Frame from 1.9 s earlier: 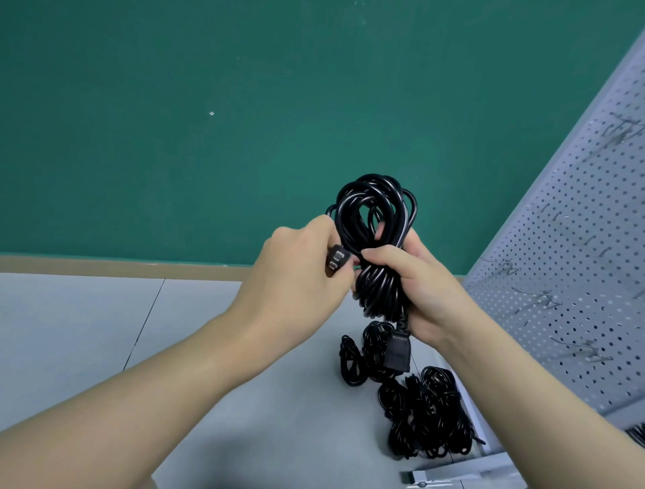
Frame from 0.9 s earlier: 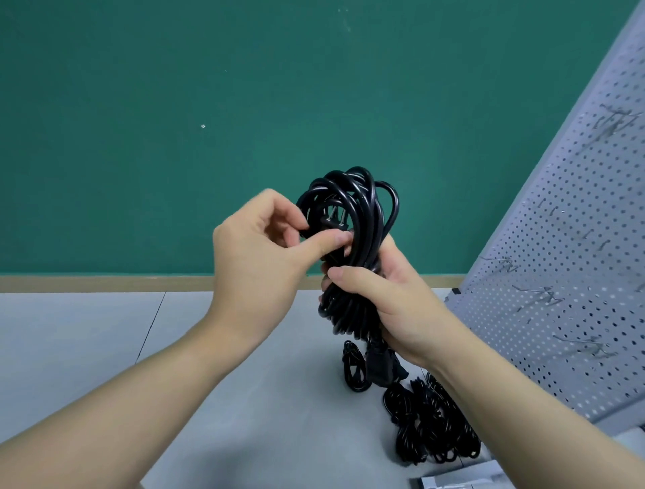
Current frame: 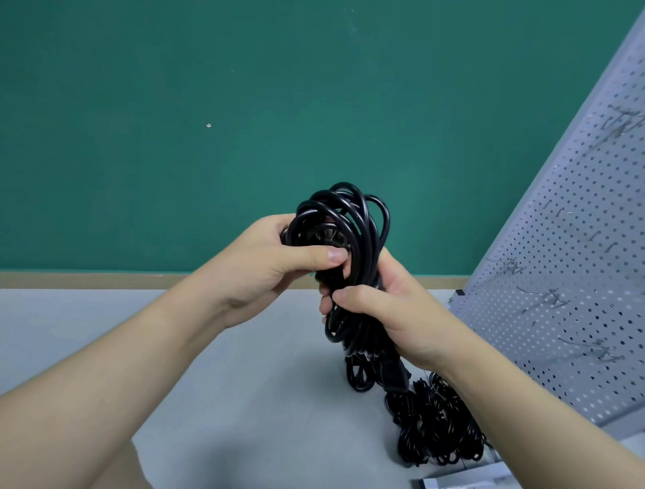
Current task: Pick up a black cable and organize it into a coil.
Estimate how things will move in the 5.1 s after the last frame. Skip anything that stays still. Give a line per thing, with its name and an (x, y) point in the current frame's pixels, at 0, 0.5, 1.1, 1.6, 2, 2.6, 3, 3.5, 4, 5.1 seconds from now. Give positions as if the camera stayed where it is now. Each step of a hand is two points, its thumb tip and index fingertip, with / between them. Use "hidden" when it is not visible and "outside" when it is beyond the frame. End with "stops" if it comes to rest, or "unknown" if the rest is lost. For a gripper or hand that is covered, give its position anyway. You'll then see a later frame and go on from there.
large thick black power cable: (349, 262) (340, 274) (337, 272) (336, 280) (342, 293) (354, 267) (352, 272) (350, 271) (360, 272) (549, 336)
left hand: (343, 258)/(339, 260) (341, 258)/(345, 248) (331, 262)/(334, 253) (332, 269)/(327, 264) (343, 285)/(338, 276) (346, 256)/(352, 248) (358, 268)/(351, 256) (337, 268)/(343, 252) (352, 270)/(349, 247) (547, 304)/(556, 299)
right hand: (334, 297)/(327, 262) (329, 263)/(323, 261) (335, 253)/(336, 234) (343, 271)/(341, 247) (338, 267)/(342, 251) (361, 237)/(359, 223) (367, 247)/(352, 223) (361, 242)/(348, 224) (366, 251)/(369, 223) (588, 316)/(604, 305)

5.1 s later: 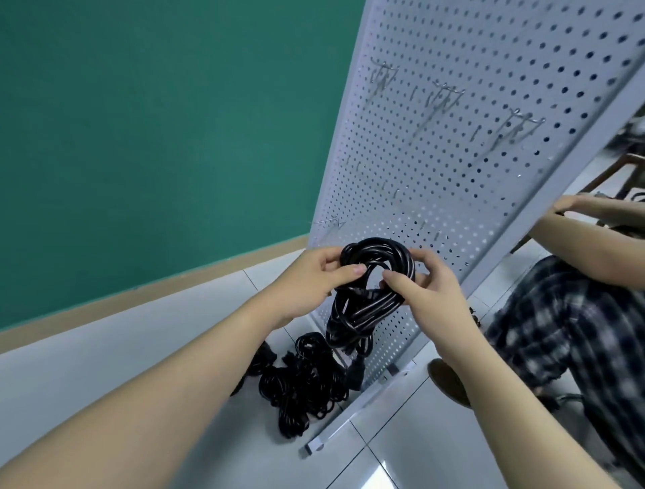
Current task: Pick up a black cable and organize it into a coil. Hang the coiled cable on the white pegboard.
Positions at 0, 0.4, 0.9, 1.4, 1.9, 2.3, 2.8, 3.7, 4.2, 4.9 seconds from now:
large thick black power cable: (367, 290) (369, 293) (377, 296) (388, 295) (396, 292) stops
black cable bundle with loose loops: (321, 360) (321, 360) (321, 360) (321, 360) (321, 360) (319, 356) (320, 345) (306, 307) (336, 263) (345, 269)
left hand: (356, 268)/(363, 260) (366, 268)/(368, 264) (367, 274)/(372, 270) (364, 290)/(370, 282) (247, 355)/(256, 355) (274, 375)/(283, 375) (297, 368)/(301, 367) (300, 295)/(311, 296) (320, 252)/(331, 248) (328, 256)/(339, 256)
right hand: (386, 271)/(395, 256) (386, 277)/(395, 273) (386, 279)/(397, 275) (387, 302)/(408, 287) (320, 370)/(327, 358) (323, 373)/(334, 369) (325, 358)/(330, 351) (315, 316)/(316, 304) (326, 274)/(333, 263) (331, 274)/(339, 269)

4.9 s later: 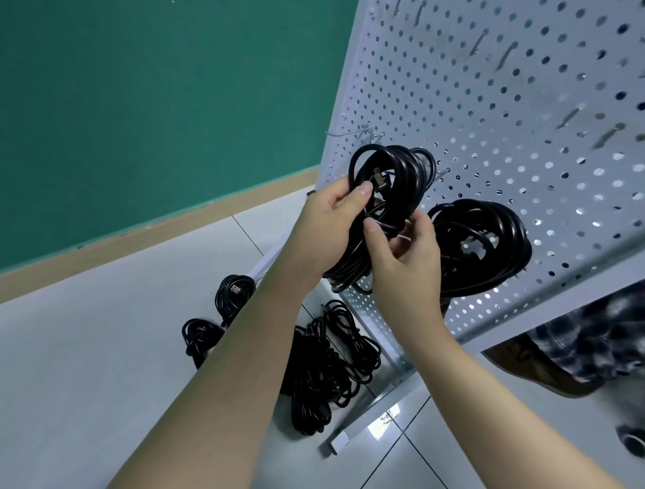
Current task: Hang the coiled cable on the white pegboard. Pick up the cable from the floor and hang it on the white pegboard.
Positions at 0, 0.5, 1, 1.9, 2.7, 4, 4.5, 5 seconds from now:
black cable bundle with loose loops: (381, 212) (395, 207) (388, 207) stops
medium coiled black cable: (307, 368) (307, 368) (307, 368) (293, 365) (281, 382) (307, 136) (322, 149) (342, 157)
left hand: (364, 189)/(382, 190) (375, 186)/(393, 194) (284, 266)/(300, 266) (302, 378)/(275, 386) (284, 401)/(271, 394) (308, 151)/(295, 134) (319, 160)/(316, 147) (336, 169)/(336, 157)
right hand: (371, 222)/(382, 212) (375, 246)/(406, 208) (342, 353)/(338, 344) (321, 366)/(328, 358) (315, 365)/(313, 355) (298, 171)/(295, 160) (304, 171)/(307, 162) (329, 178)/(336, 160)

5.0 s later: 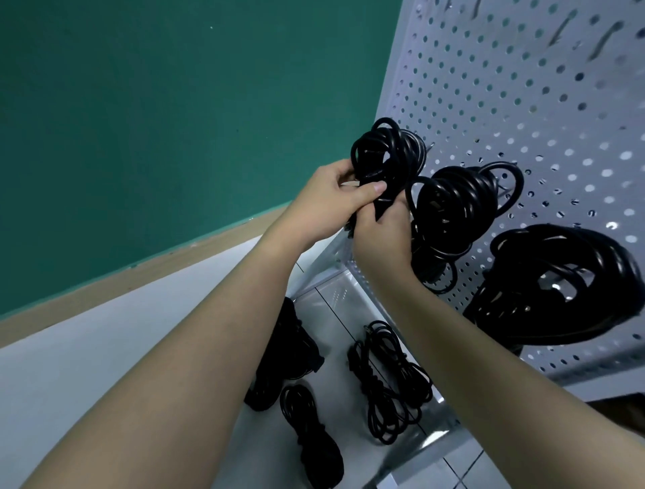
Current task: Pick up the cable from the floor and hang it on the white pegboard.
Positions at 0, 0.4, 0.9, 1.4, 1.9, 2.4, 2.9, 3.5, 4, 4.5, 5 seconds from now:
narrow black cable bundle: (312, 437) (312, 437) (312, 437) (298, 441) (287, 416) hidden hidden hidden hidden hidden hidden
left hand: (378, 187)/(379, 173) (365, 207)/(357, 182) (276, 385)/(269, 410) (307, 429)/(300, 430) (304, 416)/(304, 410) unknown
right hand: (371, 197)/(378, 177) (370, 235)/(396, 190) (322, 425)/(335, 411) (305, 450)/(309, 438) (300, 421)/(293, 405) unknown

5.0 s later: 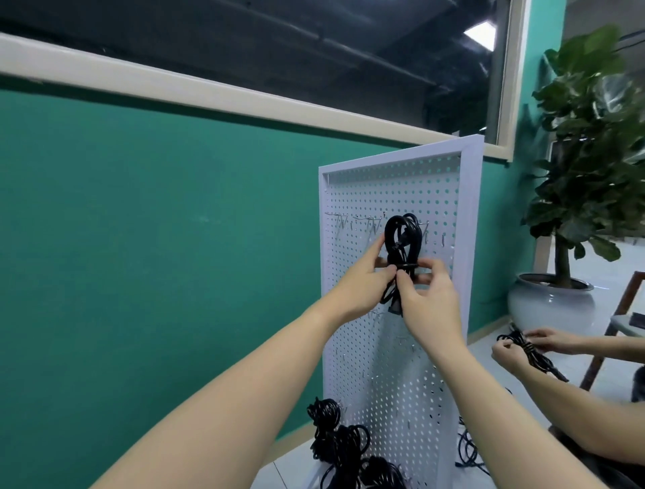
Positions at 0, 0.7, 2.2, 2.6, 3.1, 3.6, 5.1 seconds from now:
small black cable coil: outside outside outside outside (247, 318) (324, 247) (358, 238)
left hand: (393, 265)/(393, 229) (206, 462)/(208, 430) outside outside (236, 323)/(245, 313) (318, 238)/(317, 228) (352, 235)/(345, 204)
right hand: (401, 269)/(412, 260) (269, 476)/(268, 477) outside outside (246, 317)/(252, 308) (328, 242)/(336, 233) (358, 236)/(374, 228)

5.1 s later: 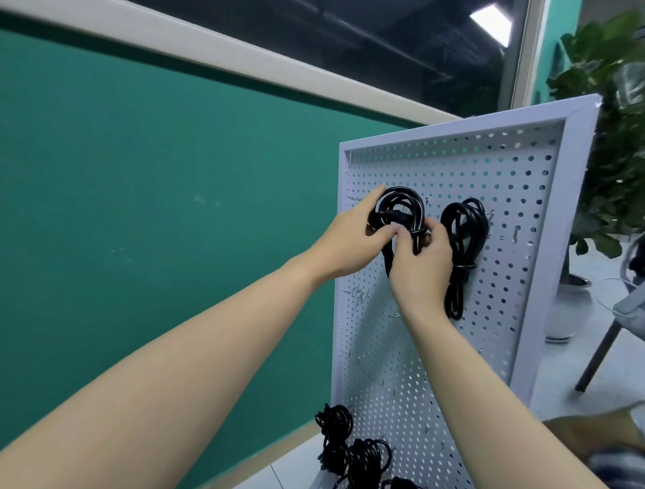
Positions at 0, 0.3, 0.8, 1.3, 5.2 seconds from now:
small black cable coil: (399, 227) (400, 218) (400, 218) (393, 214) (397, 231)
left hand: (395, 224)/(383, 185) (395, 216)/(385, 175) (395, 219)/(384, 181) (388, 220)/(382, 185) (322, 218)/(321, 206)
right hand: (403, 225)/(420, 216) (405, 216)/(421, 207) (404, 219)/(418, 206) (398, 218)/(413, 202) (336, 220)/(340, 213)

